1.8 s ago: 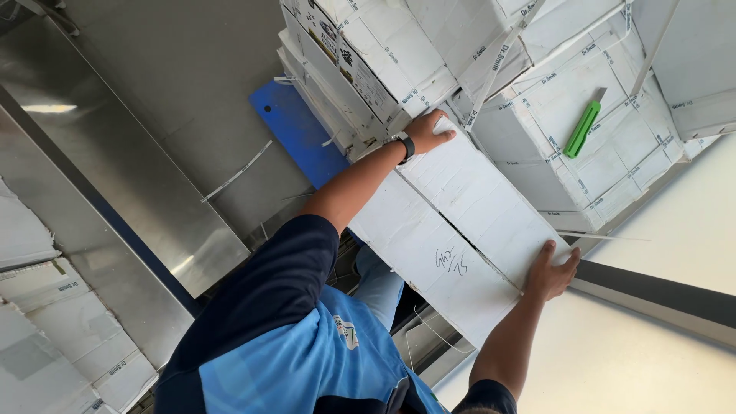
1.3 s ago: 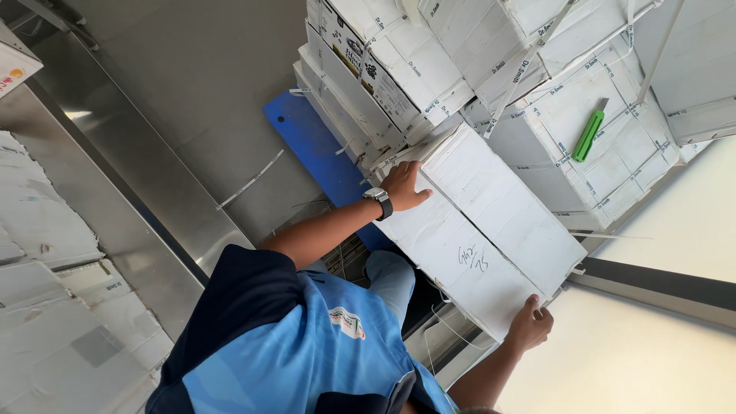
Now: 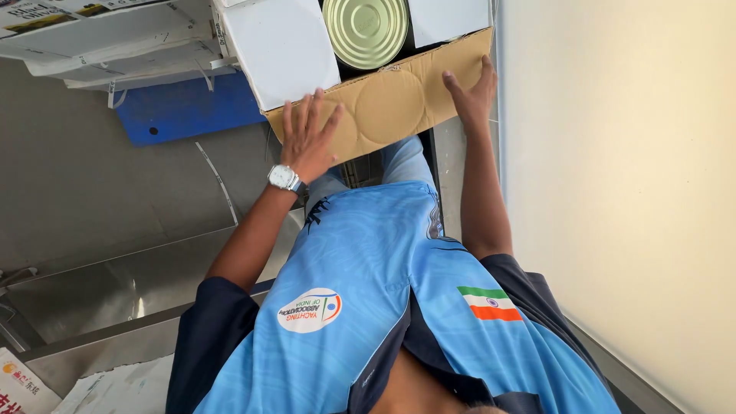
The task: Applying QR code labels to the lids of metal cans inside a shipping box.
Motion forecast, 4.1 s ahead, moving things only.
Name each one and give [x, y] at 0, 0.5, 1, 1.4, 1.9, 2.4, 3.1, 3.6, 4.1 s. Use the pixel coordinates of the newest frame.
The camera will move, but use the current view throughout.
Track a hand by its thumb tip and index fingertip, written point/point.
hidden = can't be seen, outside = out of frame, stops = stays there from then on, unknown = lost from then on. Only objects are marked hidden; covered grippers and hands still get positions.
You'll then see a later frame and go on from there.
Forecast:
white cardboard box of cans: [362, 29] [380, 19] [363, 8] [373, 21] [363, 29] [365, 40] [339, 45] [344, 53] [342, 63]
left hand: [339, 158]/[342, 105] [352, 142]/[358, 89] [331, 84]/[276, 51] [335, 100]/[280, 52] [325, 104]/[271, 60] [321, 97]/[275, 52] [267, 79]/[260, 70] [180, 77]/[163, 67] [249, 77]/[187, 46]
right hand: [444, 73]/[484, 55] [454, 81]/[492, 77] [459, 78]/[518, 63] outside outside outside [382, 39]/outside outside outside

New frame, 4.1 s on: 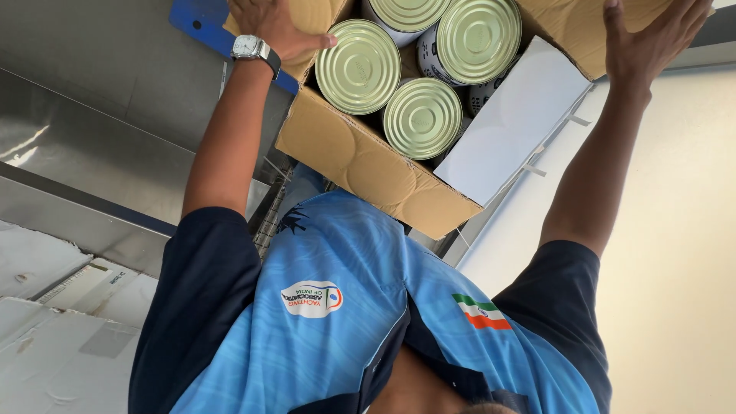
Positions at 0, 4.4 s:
white cardboard box of cans: [423, 75] [461, 110]
left hand: [330, 40]/outside [388, 32]/outside
right hand: [611, 23]/outside [529, 168]/[572, 182]

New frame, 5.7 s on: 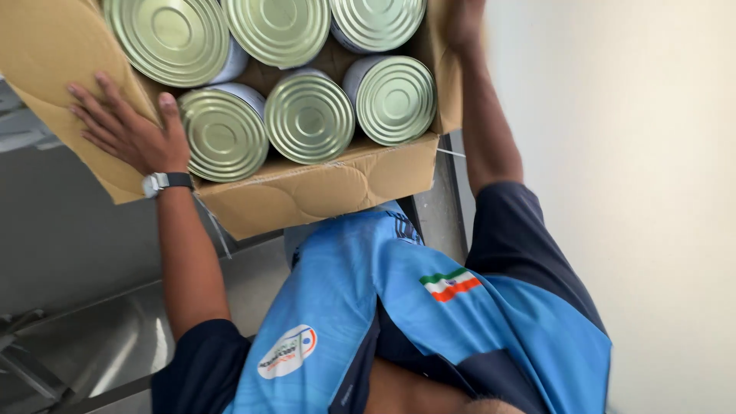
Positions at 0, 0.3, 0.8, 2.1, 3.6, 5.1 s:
white cardboard box of cans: [293, 75] [291, 68] [308, 57] [363, 40] [374, 43] [374, 43]
strip of QR code labels: hidden hidden hidden hidden [202, 145] [138, 142]
left hand: [165, 94]/[96, 75] [166, 93]/[98, 77] [173, 102]/[100, 84] outside [82, 200]/[57, 172] [40, 232]/outside
right hand: [584, 52]/outside [465, 1]/outside [407, 59]/[434, 33] [379, 158]/[398, 153] [176, 251]/[169, 235] [19, 246]/[3, 230]

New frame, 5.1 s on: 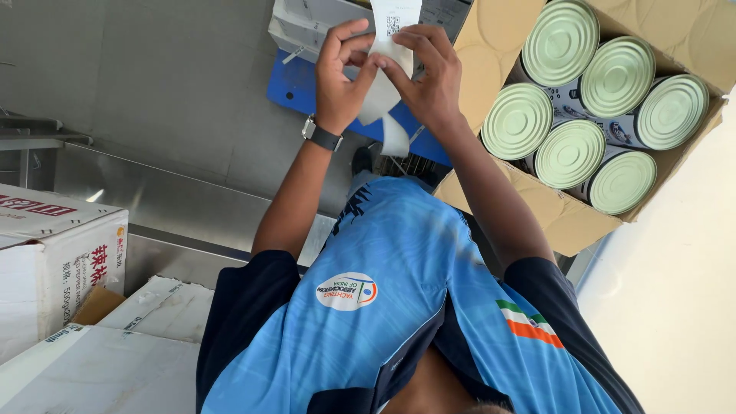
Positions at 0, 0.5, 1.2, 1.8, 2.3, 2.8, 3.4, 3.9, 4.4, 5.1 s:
white QR code label: [393, 28] [404, 12] [546, 133] [565, 164] [576, 132] [589, 125] [574, 129] [571, 127] [568, 126] [585, 128]
left hand: [378, 59]/[363, 25] [379, 60]/[374, 35] [439, 99]/[436, 82] [544, 143]/[543, 136] [555, 124]/[547, 116] [574, 112]/[567, 96] [561, 110]/[561, 93] [556, 109]/[555, 97] [552, 109]/[540, 112] [543, 91]/[529, 95]
right hand: [384, 58]/[397, 38] [413, 36]/[414, 35] [571, 140]/[561, 126] [583, 163]/[573, 147] [592, 137]/[577, 140] [585, 136]/[582, 137] [572, 139]/[569, 140] [570, 139]/[568, 141] [570, 139]/[568, 143] [576, 151]/[579, 143]

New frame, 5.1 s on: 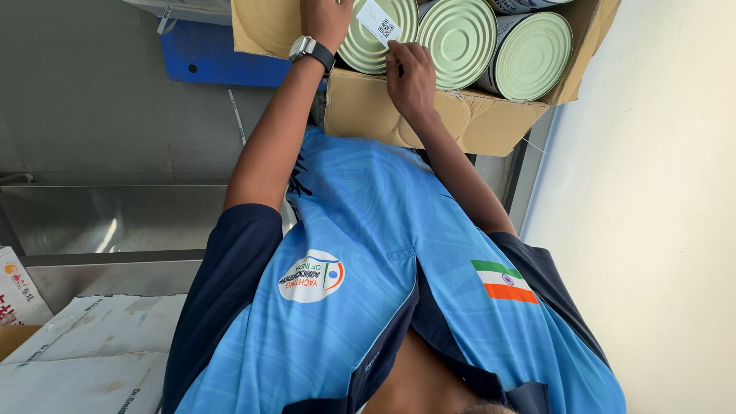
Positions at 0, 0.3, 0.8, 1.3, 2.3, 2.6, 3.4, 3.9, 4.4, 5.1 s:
white QR code label: [378, 23] [374, 19] [377, 14] [374, 14] [354, 25] [358, 22] [343, 14] stops
left hand: outside outside outside/[338, 0] outside/[339, 3] [335, 7]/[327, 29] [329, 20]/[320, 3] [183, 3]/outside outside outside [86, 16]/outside
right hand: [391, 54]/[392, 43] [387, 28]/[378, 6] [384, 46]/[370, 24] [386, 53]/[372, 20] [351, 57]/[369, 27] [338, 61]/[371, 33] [282, 68]/[287, 62] [256, 108]/[257, 105] [236, 83]/[235, 78] [70, 7]/outside

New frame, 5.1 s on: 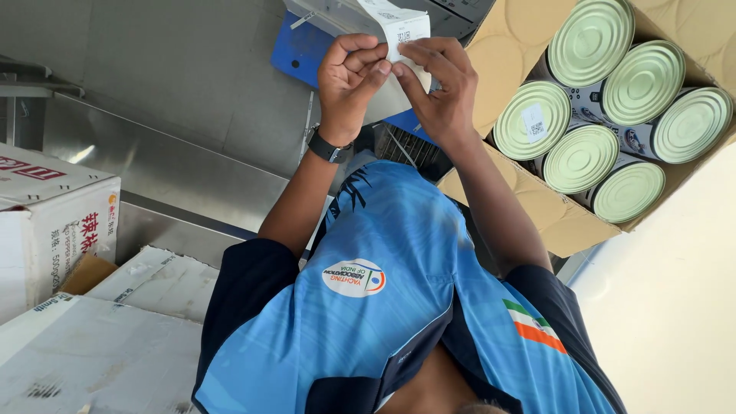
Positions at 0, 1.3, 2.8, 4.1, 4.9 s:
strip of QR code labels: [397, 34] [361, 23] hidden hidden hidden
white QR code label: [407, 36] [533, 99] [583, 141] [571, 137] [577, 142]
left hand: [385, 68]/[373, 41] [362, 73]/[348, 61] [561, 156]/[561, 148] [555, 140]/[542, 144] [561, 156]/[543, 154]
right hand: [396, 67]/[402, 45] [559, 96]/[542, 91] [602, 147]/[595, 150] [590, 145]/[588, 149] [590, 152]/[601, 155]

